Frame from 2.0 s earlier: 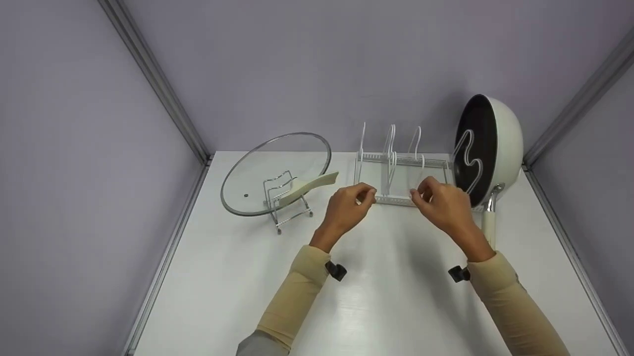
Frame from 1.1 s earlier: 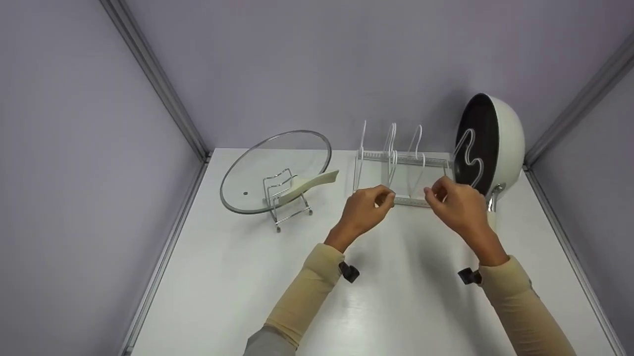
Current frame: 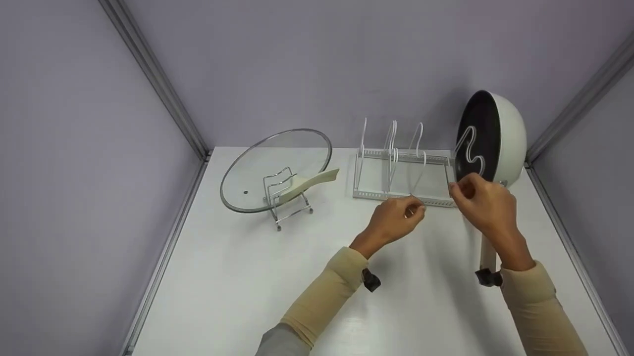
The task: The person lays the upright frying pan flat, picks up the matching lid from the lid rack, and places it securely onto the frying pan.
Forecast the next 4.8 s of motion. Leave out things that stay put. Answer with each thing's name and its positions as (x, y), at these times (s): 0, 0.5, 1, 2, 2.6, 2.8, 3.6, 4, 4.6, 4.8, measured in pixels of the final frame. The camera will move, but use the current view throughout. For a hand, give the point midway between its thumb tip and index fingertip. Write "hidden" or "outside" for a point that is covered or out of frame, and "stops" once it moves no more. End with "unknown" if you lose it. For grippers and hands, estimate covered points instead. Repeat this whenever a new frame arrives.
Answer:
left hand: (424, 207) (432, 207) (440, 211) (454, 220) (460, 223) (464, 227) (482, 237) (486, 242) (493, 248) (496, 250)
right hand: (455, 187) (467, 186) (477, 189) (491, 196) (491, 202) (492, 203) (488, 207) stops

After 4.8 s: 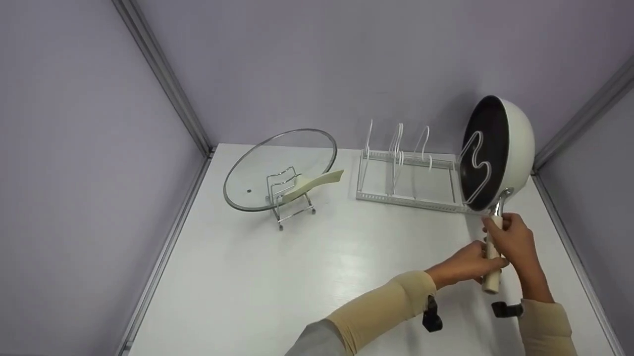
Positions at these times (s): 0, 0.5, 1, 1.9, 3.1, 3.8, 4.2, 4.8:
right hand: (488, 214) (488, 213) (483, 216) (480, 221) stops

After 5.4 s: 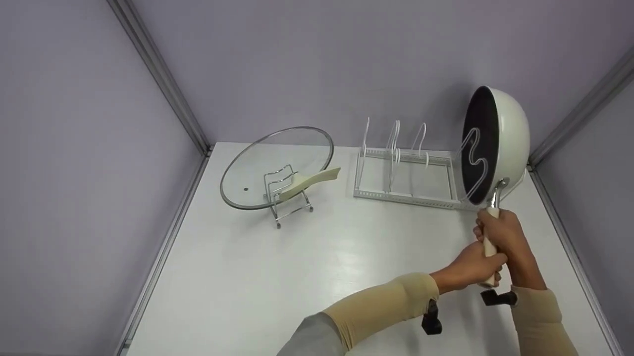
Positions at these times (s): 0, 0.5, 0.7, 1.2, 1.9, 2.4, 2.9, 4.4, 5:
cream frying pan with dark interior: (496, 145) (499, 143) (501, 141) (503, 139) (506, 131) (512, 126) (516, 121) (525, 111) (529, 106)
left hand: (502, 258) (503, 257) (504, 258) (507, 257) (509, 256) (512, 254) (514, 255) (520, 253) (522, 253)
right hand: (477, 216) (479, 216) (481, 215) (482, 213) (485, 208) (487, 204) (489, 201) (494, 198) (495, 195)

